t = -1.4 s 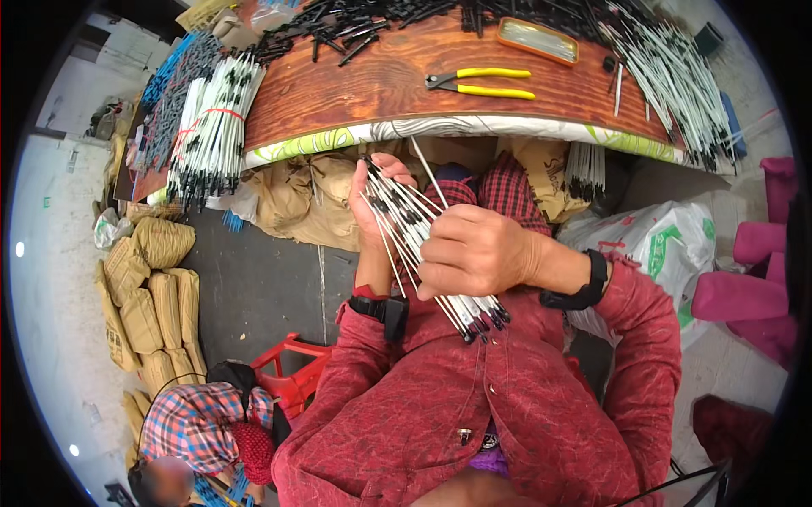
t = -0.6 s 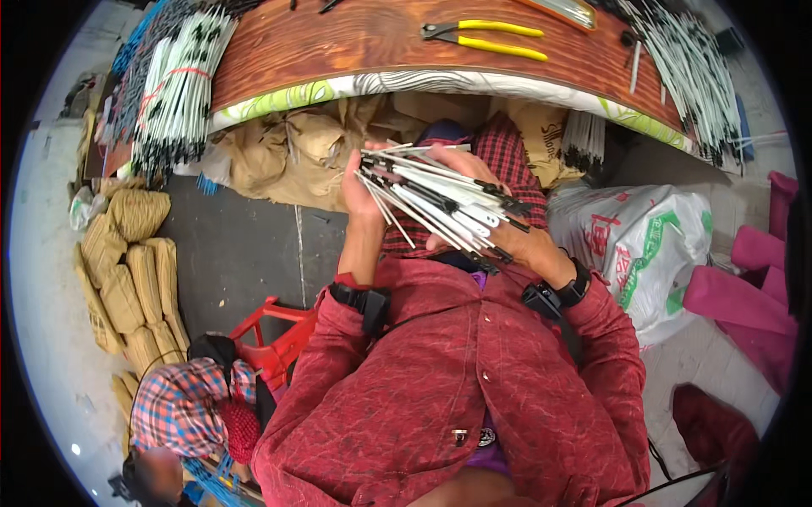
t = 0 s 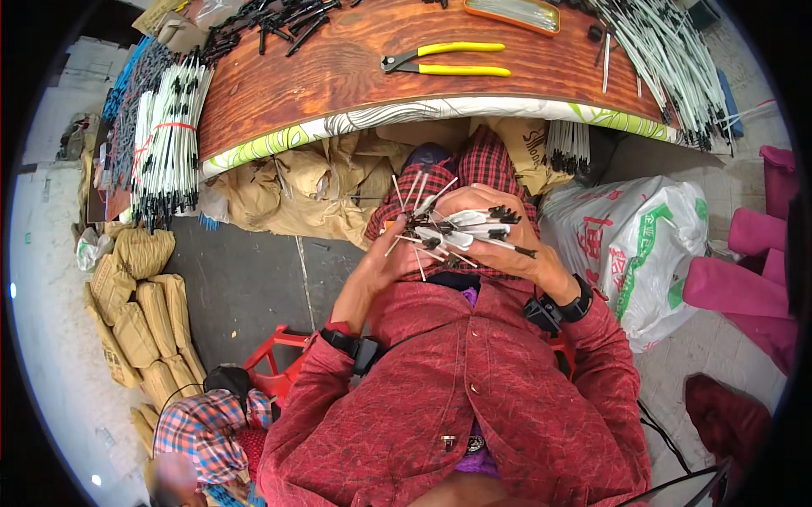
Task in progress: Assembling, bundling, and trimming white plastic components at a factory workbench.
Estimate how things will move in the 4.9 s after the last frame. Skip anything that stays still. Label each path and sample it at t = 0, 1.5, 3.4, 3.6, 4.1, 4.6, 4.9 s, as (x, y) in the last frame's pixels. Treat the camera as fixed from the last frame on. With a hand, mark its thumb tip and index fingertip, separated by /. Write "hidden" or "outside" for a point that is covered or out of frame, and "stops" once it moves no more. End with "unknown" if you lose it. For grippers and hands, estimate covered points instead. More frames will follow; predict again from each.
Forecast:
bundle of white ribs with black tips: (450, 231) (414, 265) (403, 254) (399, 252) (410, 246) (418, 247) (425, 252)
left hand: (400, 214)/(431, 223) (400, 265)/(405, 250) (398, 251)/(393, 226) (397, 251)/(386, 207) (397, 240)/(378, 194) (405, 246)/(384, 202) (422, 258)/(394, 202)
right hand: (449, 247)/(446, 215) (450, 267)/(442, 201) (415, 267)/(404, 234) (413, 267)/(407, 237) (415, 253)/(416, 244) (426, 232)/(420, 227) (430, 241)/(427, 231)

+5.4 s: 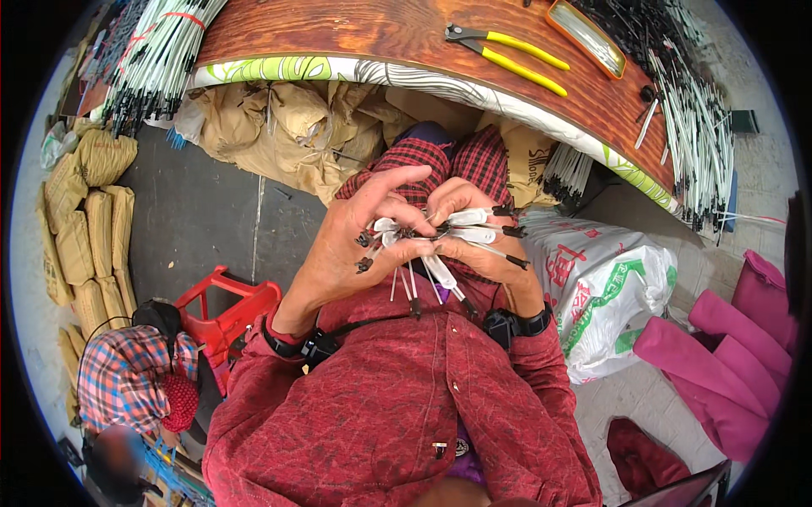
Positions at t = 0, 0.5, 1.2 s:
left hand: (427, 243)/(422, 171) (417, 236)/(423, 184) (359, 265)/(425, 209)

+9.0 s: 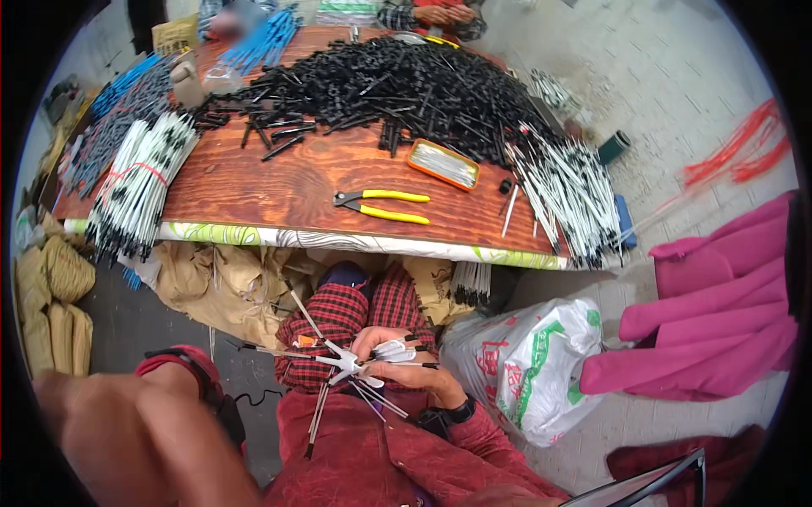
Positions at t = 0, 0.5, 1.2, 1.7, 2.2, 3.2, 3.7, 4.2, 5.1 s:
bundle of white ribs with black tips: (359, 366) (363, 360) (349, 366) (351, 361) (354, 355) (354, 354) (366, 345) (367, 345) (366, 353)
right hand: (375, 366)/(372, 357) (359, 373)/(357, 365) (359, 369)/(356, 361) (354, 363)/(351, 356) (357, 363)/(354, 355) (360, 360)/(357, 352) (372, 349)/(369, 343) (371, 354)/(372, 341) (370, 361)/(368, 353)

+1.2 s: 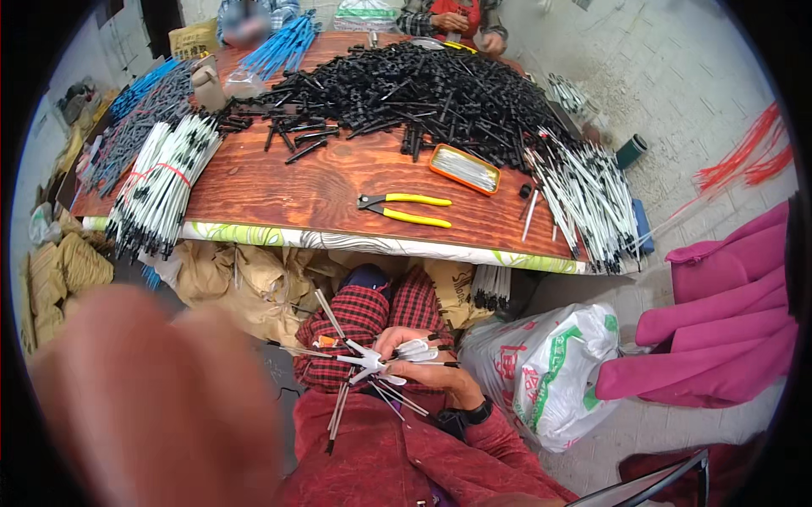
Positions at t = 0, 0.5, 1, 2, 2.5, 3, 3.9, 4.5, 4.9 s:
bundle of white ribs with black tips: (381, 364) (384, 359) (387, 353) (387, 352) (400, 345) stops
right hand: (391, 367)/(389, 359) (386, 361)/(384, 355) (389, 361)/(387, 353) (392, 359)/(390, 351) (405, 349)/(403, 343) (403, 354)/(406, 341) (402, 361)/(401, 353) stops

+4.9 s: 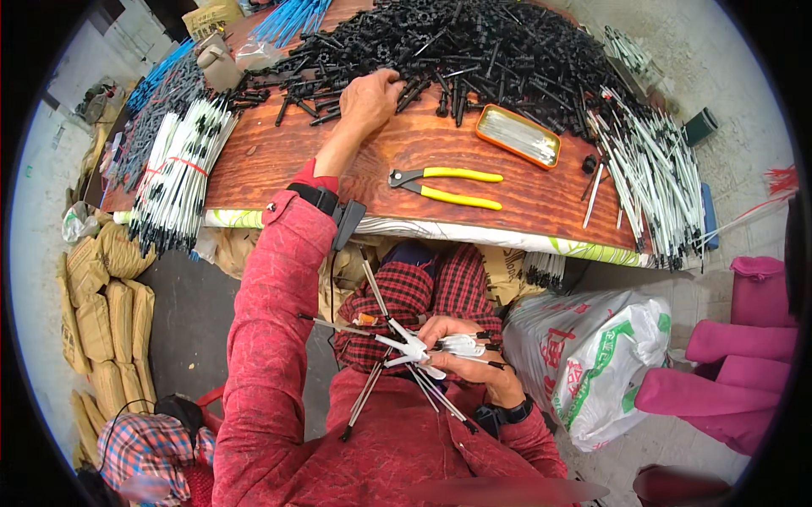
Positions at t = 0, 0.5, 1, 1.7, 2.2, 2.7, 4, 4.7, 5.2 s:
bundle of white ribs with black tips: (425, 351) (428, 349) (403, 357) (393, 373) (394, 374) (394, 373) (400, 368) stops
black plastic notched hub: hidden (379, 79) (388, 293) (389, 345) (389, 362) (389, 361) (395, 358) stops
left hand: (401, 86)/(396, 72) (394, 86)/(391, 62) (383, 319)/(403, 274) (382, 354)/(396, 330) (383, 366)/(390, 349) (380, 360)/(393, 349) (388, 360)/(389, 353) (369, 366)/(389, 346) (369, 373)/(393, 342)
right hand: (426, 360)/(424, 352) (427, 357)/(425, 347) (409, 362)/(409, 353) (395, 378)/(399, 361) (396, 379)/(404, 362) (399, 381)/(405, 359) (398, 374)/(403, 350) stops

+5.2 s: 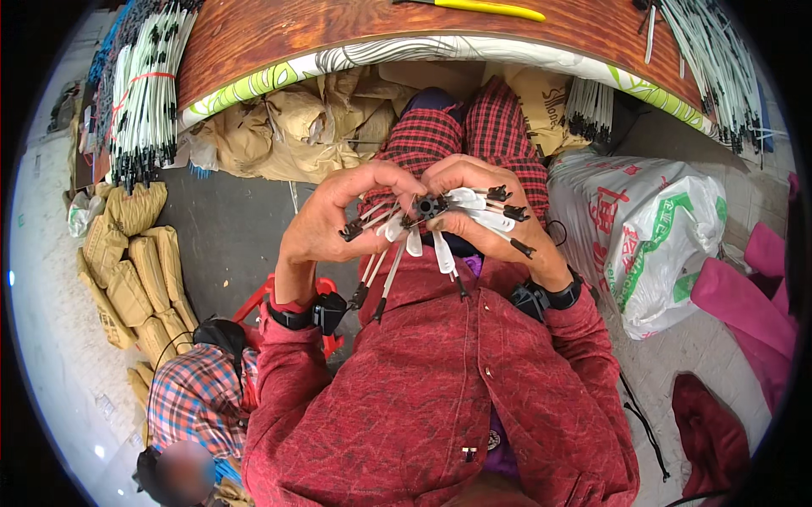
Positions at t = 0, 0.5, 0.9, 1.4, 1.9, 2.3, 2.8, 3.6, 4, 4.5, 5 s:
bundle of white ribs with black tips: (429, 223) (422, 227) (422, 223) (424, 221) (420, 221) (416, 215) (418, 212) (419, 210) (424, 216) stops
black plastic notched hub: (428, 205) (418, 213) (419, 205) (423, 201) (417, 208) (411, 201) (413, 200) (414, 200) (421, 206) stops
left hand: (395, 238)/(421, 190) (398, 240)/(416, 193) (412, 235)/(416, 191) (416, 233)/(420, 192) (412, 230)/(409, 193) (407, 226)/(403, 187) (407, 228)/(404, 189) (404, 220)/(403, 188) (414, 235)/(411, 195) (416, 230)/(415, 177) (406, 225)/(394, 141)
right hand: (432, 229)/(436, 195) (425, 236)/(429, 200) (430, 229)/(432, 193) (437, 224)/(435, 192) (431, 231)/(426, 198) (434, 218)/(431, 192) (431, 217)/(442, 197) (429, 218)/(435, 194) (434, 226)/(441, 201) (434, 236)/(422, 199) (429, 235)/(415, 196)

